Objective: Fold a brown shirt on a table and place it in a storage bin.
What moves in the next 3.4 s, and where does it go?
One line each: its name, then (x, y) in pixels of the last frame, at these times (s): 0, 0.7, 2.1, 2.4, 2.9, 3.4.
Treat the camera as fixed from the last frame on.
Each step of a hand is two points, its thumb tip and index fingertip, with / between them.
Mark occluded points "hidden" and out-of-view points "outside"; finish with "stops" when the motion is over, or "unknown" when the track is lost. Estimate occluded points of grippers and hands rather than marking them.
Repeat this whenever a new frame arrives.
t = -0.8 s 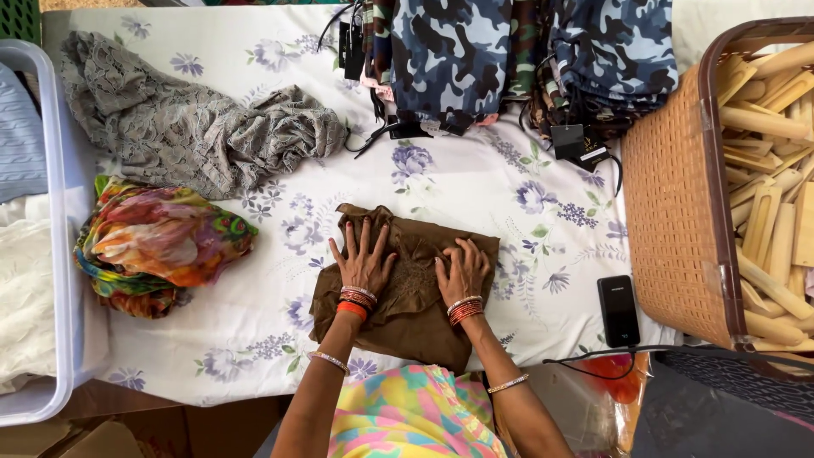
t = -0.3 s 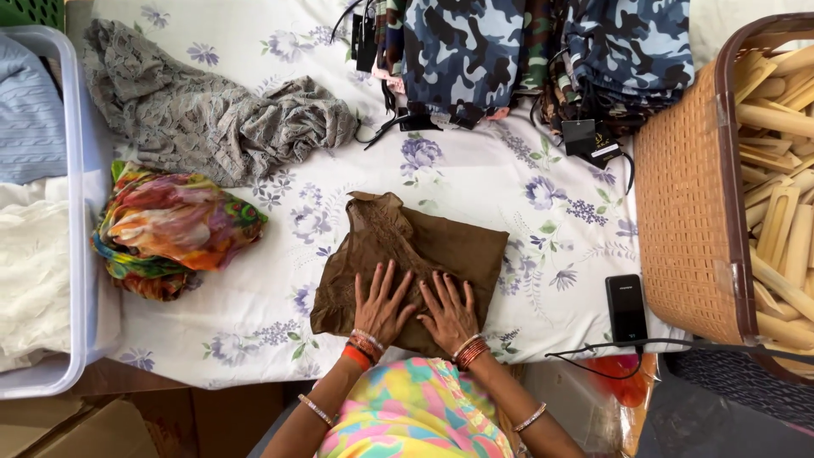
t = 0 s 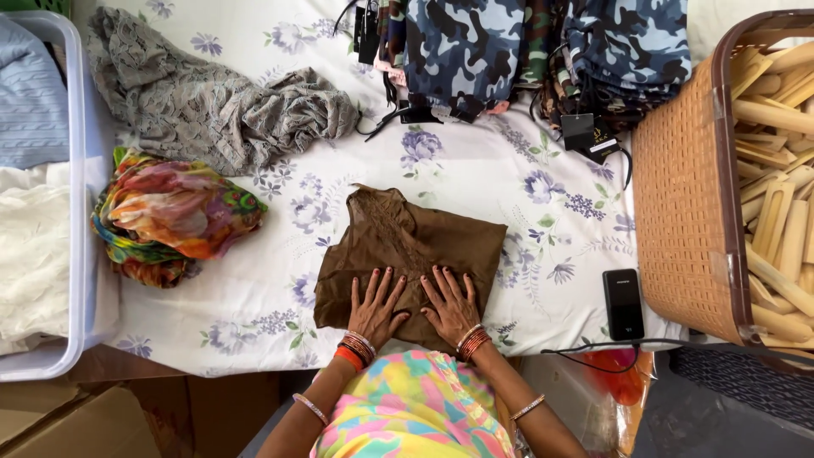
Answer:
brown shirt: (410, 270) (401, 266) (176, 324) (29, 343) outside outside
left hand: (407, 313)/(401, 277) (416, 357)/(413, 346) (179, 403)/(168, 362) (42, 448)/(35, 398) outside outside
right hand: (424, 308)/(425, 276) (455, 278)/(475, 249) (248, 289)/(233, 246) (113, 280)/(78, 236) outside outside

